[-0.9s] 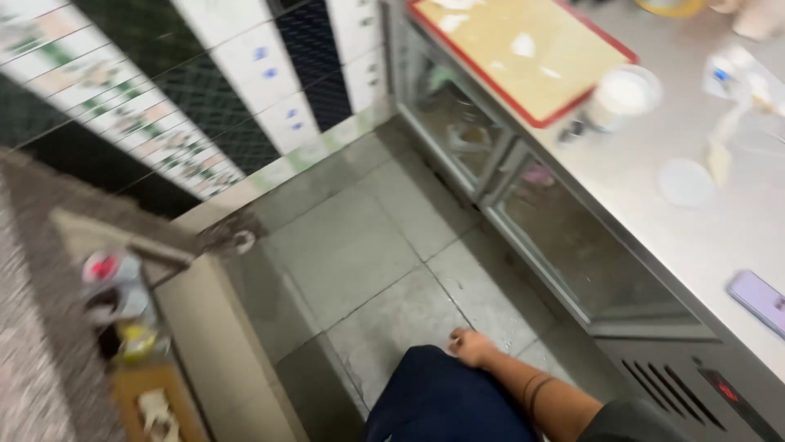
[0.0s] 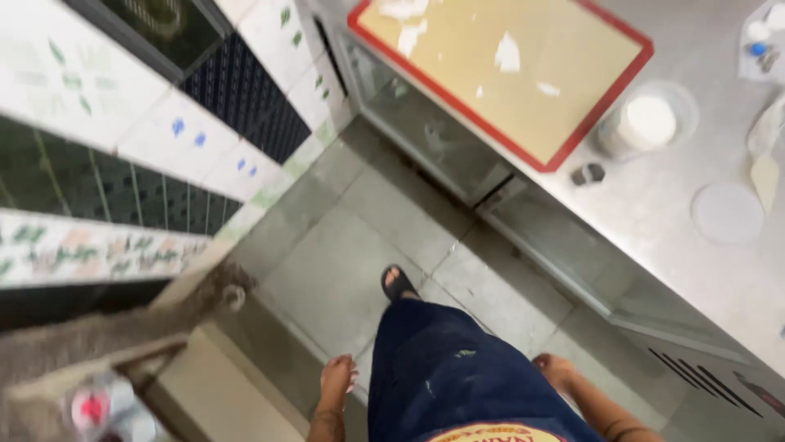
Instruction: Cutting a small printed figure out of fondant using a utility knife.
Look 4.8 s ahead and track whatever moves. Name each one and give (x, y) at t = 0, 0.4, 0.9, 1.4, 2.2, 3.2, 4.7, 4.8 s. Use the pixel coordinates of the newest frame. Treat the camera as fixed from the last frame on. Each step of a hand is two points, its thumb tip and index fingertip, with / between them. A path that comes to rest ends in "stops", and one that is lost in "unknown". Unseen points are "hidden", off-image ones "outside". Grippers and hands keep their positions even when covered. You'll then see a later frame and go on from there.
small white fondant sliver: (548, 88) (548, 88) (522, 85) hidden hidden hidden hidden hidden
clear plastic wrap with white fondant lump: hidden outside outside outside outside (379, 14) (374, 2) (372, 7)
left hand: (350, 355)/(353, 355) (311, 261)/(316, 262) (324, 266)/(326, 275) (372, 99)/(371, 102) outside outside (416, 10)/outside (408, 11)/outside
right hand: (531, 363)/(534, 361) (499, 198)/(497, 203) (521, 85)/(529, 84) (506, 69)/(510, 55) (421, 30)/(422, 20) (418, 21)/(423, 4) (458, 50)/(468, 43) (466, 49)/(471, 50)

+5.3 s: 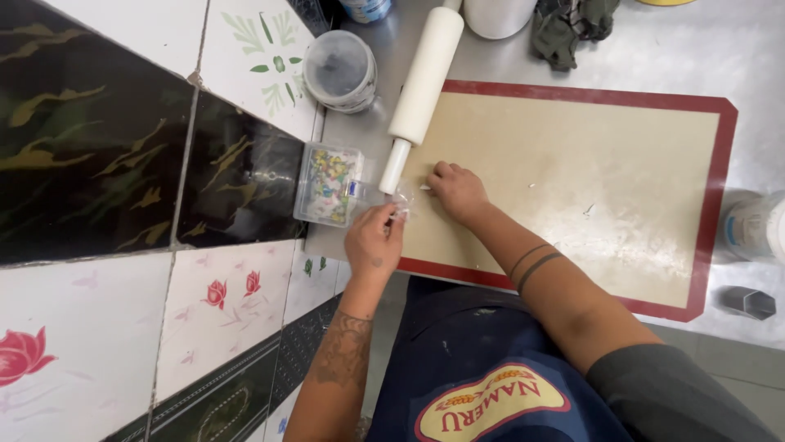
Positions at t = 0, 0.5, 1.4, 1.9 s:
clear plastic wrap with white fondant lump: (399, 206) (411, 193) (417, 186) (450, 181)
left hand: (400, 219)/(396, 208) (400, 186)/(398, 166) (413, 186)/(407, 169) (460, 185)/(453, 160)
right hand: (435, 194)/(434, 182) (547, 239)/(561, 213) (506, 213)/(505, 210) (454, 206)/(453, 205)

